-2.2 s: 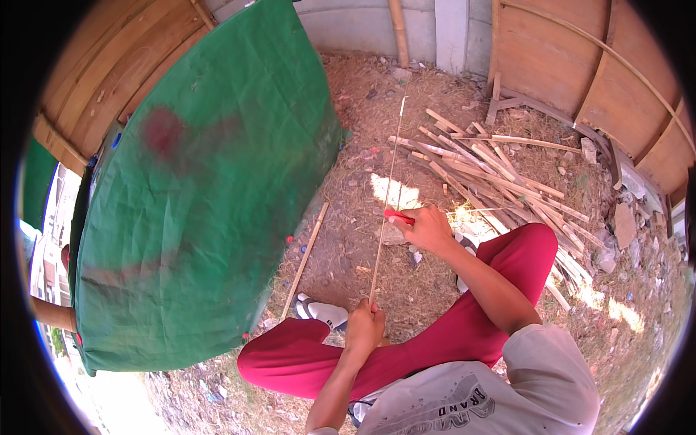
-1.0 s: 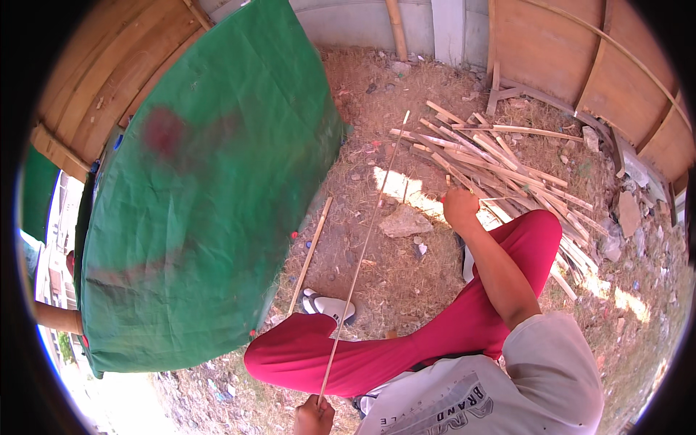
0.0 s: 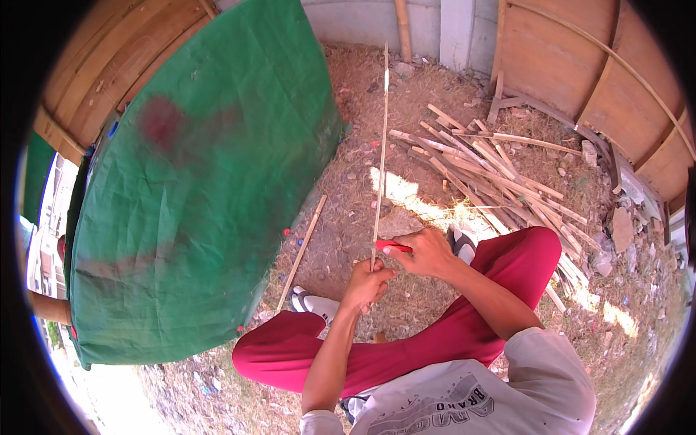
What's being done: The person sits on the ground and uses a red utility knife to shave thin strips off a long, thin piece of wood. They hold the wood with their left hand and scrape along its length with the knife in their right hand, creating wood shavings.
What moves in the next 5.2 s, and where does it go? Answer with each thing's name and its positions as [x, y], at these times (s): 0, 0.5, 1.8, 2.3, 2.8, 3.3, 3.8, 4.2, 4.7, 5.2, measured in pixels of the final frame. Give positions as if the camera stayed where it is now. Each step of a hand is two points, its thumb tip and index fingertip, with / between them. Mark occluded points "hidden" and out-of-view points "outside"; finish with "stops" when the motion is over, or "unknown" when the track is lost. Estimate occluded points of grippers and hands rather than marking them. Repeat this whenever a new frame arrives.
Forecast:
long thin wood strip: [383, 169] [382, 174] [375, 256] [372, 267] [368, 273] [371, 283] [369, 287] [362, 299] [362, 302] [331, 297]
red utility knife: [394, 247] [390, 244] [404, 219] [405, 213] [403, 218] [417, 204] [420, 204] [423, 197] [427, 165] [428, 166]
left hand: [394, 271]/[374, 273] [386, 292]/[370, 291] [353, 398]/[330, 393] [334, 412]/[325, 410] [334, 418]/[331, 418] [323, 426]/[318, 425] outside outside outside outside
right hand: [388, 252]/[393, 243] [386, 251]/[394, 241] [395, 225]/[403, 218] [400, 218]/[408, 213] [397, 222]/[405, 217] [411, 205]/[423, 206] [416, 206]/[426, 205] [418, 200]/[430, 202] [423, 166]/[436, 168] [455, 169]/[466, 163]

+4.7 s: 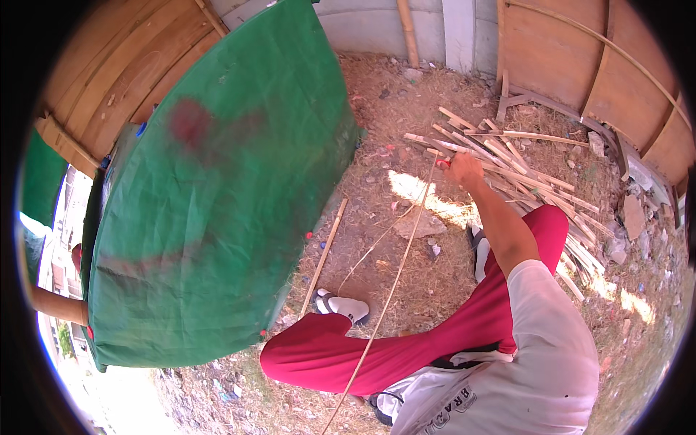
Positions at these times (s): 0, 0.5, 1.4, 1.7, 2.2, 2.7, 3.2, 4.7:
long thin wood strip: [389, 296] [358, 293] [356, 274] [352, 228] [422, 199] [442, 171] [444, 177] [460, 160]
red utility knife: [444, 163] [445, 164] [448, 165] [442, 187] [468, 168] [488, 163] [485, 172] [466, 176]
left hand: outside outside [316, 430]/[311, 427] [303, 386]/[296, 390] [302, 336]/[294, 335] [348, 262]/[330, 233] [416, 204]/[416, 194] [387, 213]/[389, 232]
right hand: [440, 164]/[452, 166] [470, 166]/[480, 161] [438, 168]/[444, 186] [427, 180]/[421, 192] [447, 164]/[452, 177] [465, 155]/[465, 166] [460, 164]/[462, 176] [439, 175]/[437, 174]

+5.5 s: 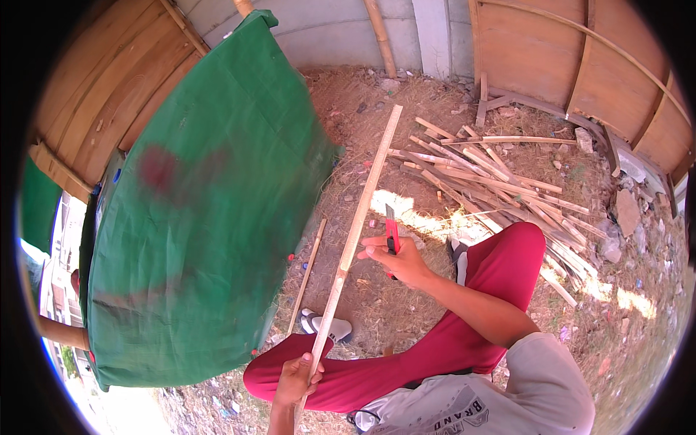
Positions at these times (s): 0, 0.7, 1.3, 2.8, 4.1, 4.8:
long thin wood strip: [345, 264] [363, 276] [355, 280] [359, 329] [352, 300] [353, 319]
red utility knife: [393, 237] [395, 232] [376, 246] [395, 228] [367, 283] [378, 254]
left hand: [307, 353]/[322, 370] [332, 335]/[333, 322] [353, 302]/[360, 300] [346, 373]/[354, 370] [355, 318]/[354, 313] [352, 353]/[357, 358]
right hand: [368, 248]/[364, 243] [372, 245]/[377, 252] [373, 256]/[378, 244] [392, 232]/[399, 229] [369, 290]/[373, 278] [378, 261]/[382, 251]

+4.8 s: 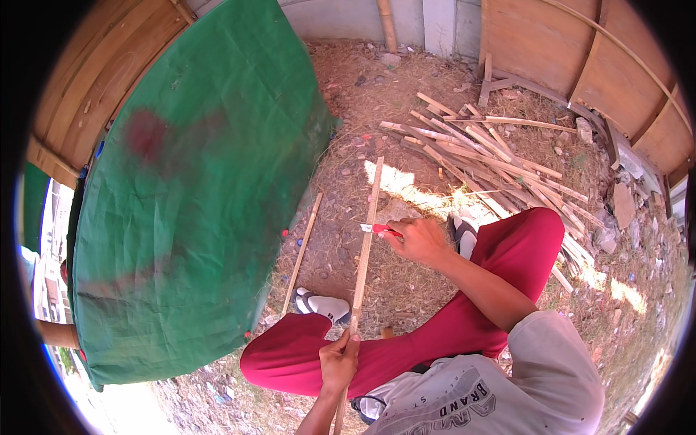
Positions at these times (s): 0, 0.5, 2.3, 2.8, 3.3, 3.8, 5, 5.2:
long thin wood strip: [358, 299] [362, 321] [352, 276] [357, 275] [357, 271] [352, 271] [341, 289] [341, 284]
red utility knife: [384, 229] [409, 197] [368, 266] [388, 228] [388, 227] [371, 262] [404, 193] [371, 268]
left hand: [357, 336]/[362, 342] [355, 373]/[355, 366] [338, 304]/[363, 305] [340, 310]/[365, 313] [344, 311]/[365, 310] [353, 294]/[362, 298] [340, 344]/[346, 340] [342, 308]/[349, 304]
right hand: [385, 236]/[388, 226] [407, 202]/[419, 202] [368, 277]/[372, 265] [384, 234]/[383, 224] [383, 233]/[384, 222] [372, 271]/[374, 258] [400, 196]/[400, 193] [369, 273]/[370, 261]

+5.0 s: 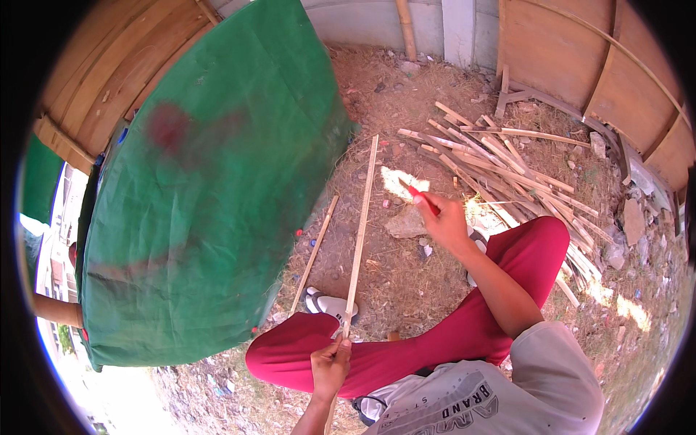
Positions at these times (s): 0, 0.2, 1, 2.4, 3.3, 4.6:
long thin wood strip: [352, 288] [353, 283] [370, 290] [369, 276] [375, 326] [367, 272]
red utility knife: [420, 198] [384, 269] [391, 240] [386, 261] [436, 193] [386, 258]
left hand: [347, 342]/[354, 338] [352, 306]/[360, 303] [366, 317]/[375, 317] [365, 297]/[374, 297] [351, 386]/[358, 383] [367, 293]/[365, 289]
right hand: [416, 201]/[416, 198] [382, 274]/[383, 262] [393, 244]/[399, 236] [387, 268]/[392, 256] [430, 195]/[438, 198] [387, 265]/[392, 254]

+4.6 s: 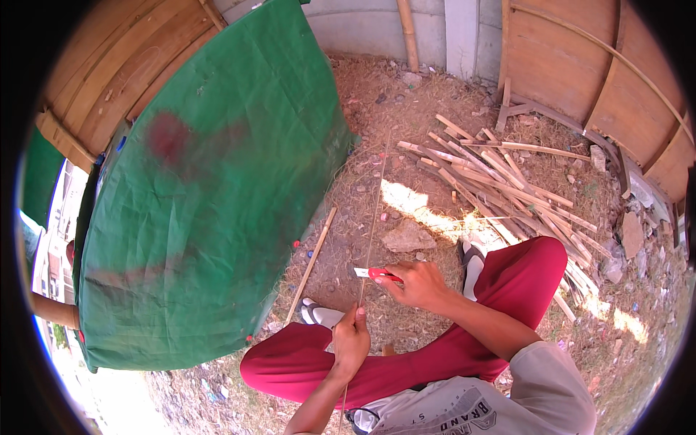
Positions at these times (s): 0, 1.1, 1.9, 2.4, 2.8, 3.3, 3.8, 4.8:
long thin wood strip: [362, 288] [366, 334] [356, 303] [351, 302] [356, 299] [369, 331] [343, 313] [369, 328]
red utility knife: [382, 275] [417, 218] [417, 221] [374, 292] [373, 286] [418, 219] [375, 271] [412, 223]
left hand: [362, 310]/[360, 305] [350, 391]/[351, 382] [344, 356]/[348, 348] [348, 332]/[350, 328] [356, 328]/[354, 324] [353, 385]/[354, 379] [338, 351]/[343, 344] [356, 374]/[360, 369]
right hand: [382, 283]/[388, 272] [415, 221]/[422, 221] [414, 226]/[423, 225] [372, 299]/[377, 288] [374, 290]/[381, 279] [415, 223]/[421, 223] [375, 281]/[375, 264] [410, 225]/[417, 226]

